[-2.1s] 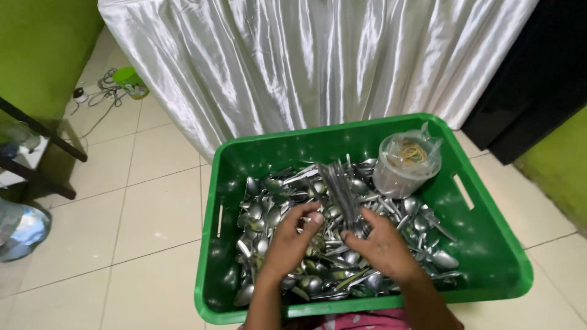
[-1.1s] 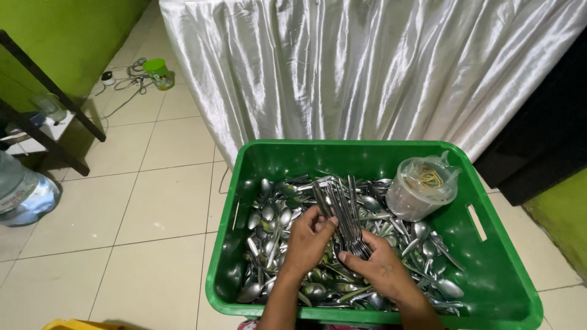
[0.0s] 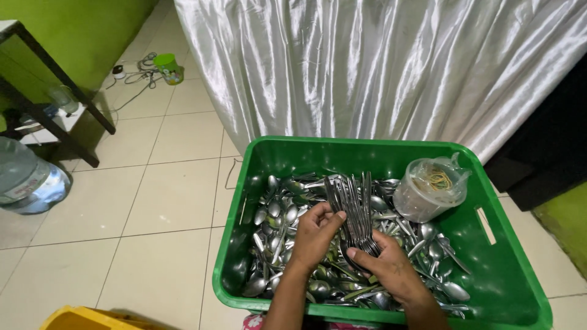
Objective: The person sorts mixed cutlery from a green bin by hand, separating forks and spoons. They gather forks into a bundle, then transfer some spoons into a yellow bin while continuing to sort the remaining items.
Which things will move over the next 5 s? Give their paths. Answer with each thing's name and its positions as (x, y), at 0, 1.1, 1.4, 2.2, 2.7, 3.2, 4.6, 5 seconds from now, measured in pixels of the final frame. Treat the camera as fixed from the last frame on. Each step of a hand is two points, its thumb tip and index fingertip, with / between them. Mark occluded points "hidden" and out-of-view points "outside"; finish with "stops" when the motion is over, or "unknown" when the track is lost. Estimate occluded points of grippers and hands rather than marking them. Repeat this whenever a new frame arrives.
right hand: (352, 254)/(349, 243) (351, 256)/(348, 247) (350, 255)/(348, 247) (349, 255)/(347, 243) (350, 255)/(347, 243) (348, 254)/(346, 244) (350, 245)/(346, 241) (352, 242)/(346, 240)

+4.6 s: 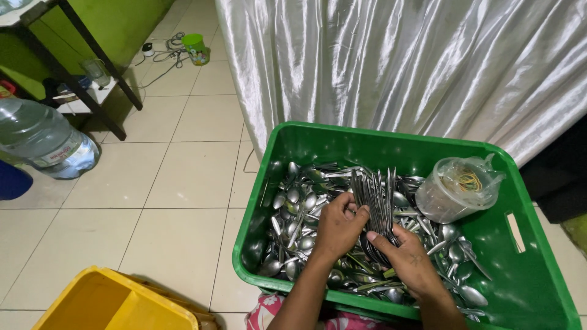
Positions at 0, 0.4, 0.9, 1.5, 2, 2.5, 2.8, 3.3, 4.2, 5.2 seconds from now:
bundle of metal cutlery: (377, 213) (377, 212) (376, 213) (376, 213) (377, 213) (376, 212) (379, 216) (382, 212) (392, 210) (392, 210)
left hand: (364, 211)/(359, 215) (363, 210)/(362, 209) (362, 211)/(365, 207) (361, 212)/(367, 206) (365, 213)/(367, 209) (365, 211)/(367, 205) (367, 212)/(367, 202) (371, 201)/(372, 196) (370, 215)/(369, 214) (371, 223)/(372, 215)
right hand: (372, 237)/(366, 233) (373, 235)/(367, 231) (374, 236)/(367, 235) (374, 235)/(368, 235) (373, 236)/(368, 235) (374, 234)/(369, 235) (374, 236)/(368, 234) (373, 238)/(369, 231) (374, 232)/(377, 226) (375, 232)/(403, 225)

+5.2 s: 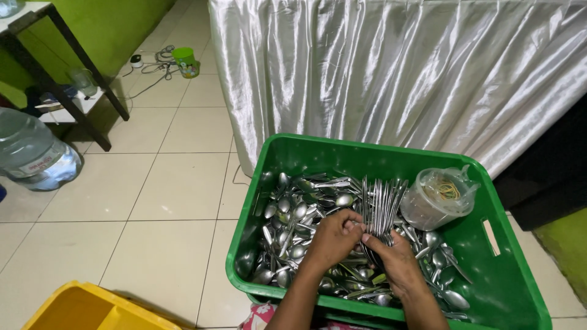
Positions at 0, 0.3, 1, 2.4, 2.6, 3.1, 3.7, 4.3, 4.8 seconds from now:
bundle of metal cutlery: (380, 218) (377, 219) (373, 222) (373, 222) (372, 222) (371, 224) (358, 223) (333, 227) (346, 232)
left hand: (361, 230)/(361, 222) (362, 231)/(361, 226) (361, 235)/(358, 229) (360, 238)/(355, 233) (360, 238)/(355, 233) (369, 220)/(358, 218) (368, 216)/(377, 221) (328, 189)/(336, 208) (345, 196)/(349, 216)
right hand: (365, 239)/(391, 232) (362, 242)/(367, 233) (358, 249)/(362, 238) (359, 251)/(379, 236) (357, 251)/(359, 241) (363, 246)/(356, 237) (353, 254)/(347, 254) (362, 258)/(361, 228) (353, 272)/(342, 256)

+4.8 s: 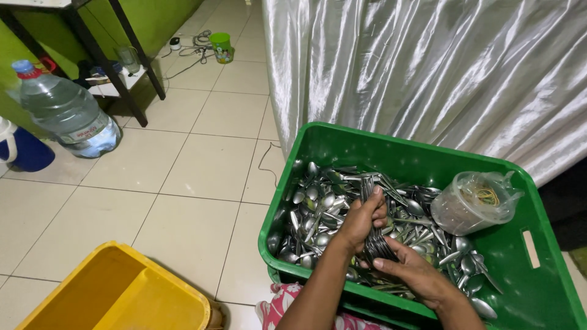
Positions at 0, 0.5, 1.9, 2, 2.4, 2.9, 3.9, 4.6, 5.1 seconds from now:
bundle of metal cutlery: (374, 225) (379, 230) (402, 228) (405, 229) (398, 228) (418, 254) (431, 245) hidden hidden
left hand: (378, 189)/(380, 208) (386, 195)/(389, 211) (413, 236)/(417, 243) (423, 243)/(410, 254) (410, 227)/(413, 236) (418, 245)/(428, 239) (397, 271)/(383, 257) (404, 285)/(390, 273) (411, 285)/(400, 270)
right hand: (377, 265)/(367, 248) (380, 265)/(370, 252) (380, 268)/(380, 260) (382, 270)/(382, 266) (415, 251)/(392, 246) (421, 246)/(412, 238) (442, 229)/(452, 208) (407, 243)/(404, 229) unknown

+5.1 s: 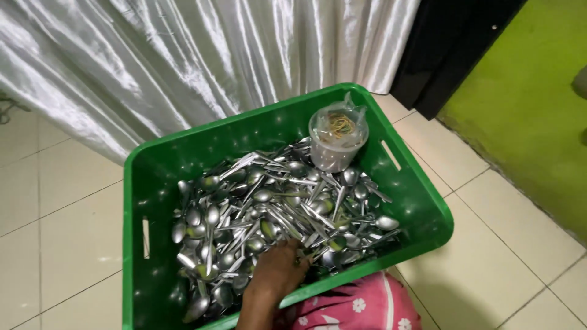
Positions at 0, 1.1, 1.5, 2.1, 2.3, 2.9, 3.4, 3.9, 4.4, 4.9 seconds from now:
left hand: (309, 261)/(297, 250) (310, 256)/(302, 255) (317, 257)/(309, 256) stops

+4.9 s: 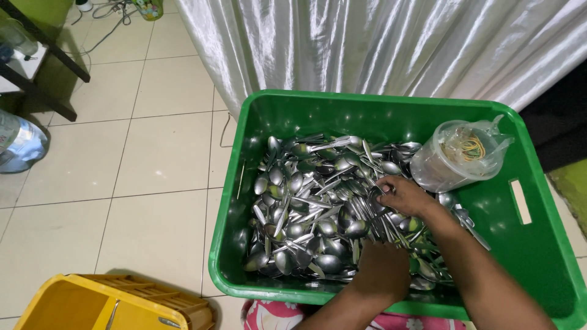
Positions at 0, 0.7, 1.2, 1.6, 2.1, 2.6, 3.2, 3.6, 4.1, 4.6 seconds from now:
bundle of metal cutlery: (383, 219) (383, 220) (384, 218) (384, 219) (384, 219) (378, 219) (381, 225) (409, 175) (408, 197) (424, 211)
left hand: (403, 271)/(393, 265) (401, 271)/(392, 267) (406, 278)/(392, 266) (401, 273)/(393, 266) (400, 275)/(392, 268) (403, 273)/(396, 267) (401, 275)/(392, 268) (384, 232)/(363, 210) (392, 206)/(401, 221) (405, 245)/(403, 231)
right hand: (381, 201)/(378, 185) (377, 206)/(375, 181) (376, 206)/(375, 181) (376, 206)/(375, 182) (376, 206)/(375, 182) (365, 195)/(366, 176) (364, 194)/(359, 177) (419, 156)/(424, 137) (442, 171)/(434, 150) (449, 176)/(442, 161)

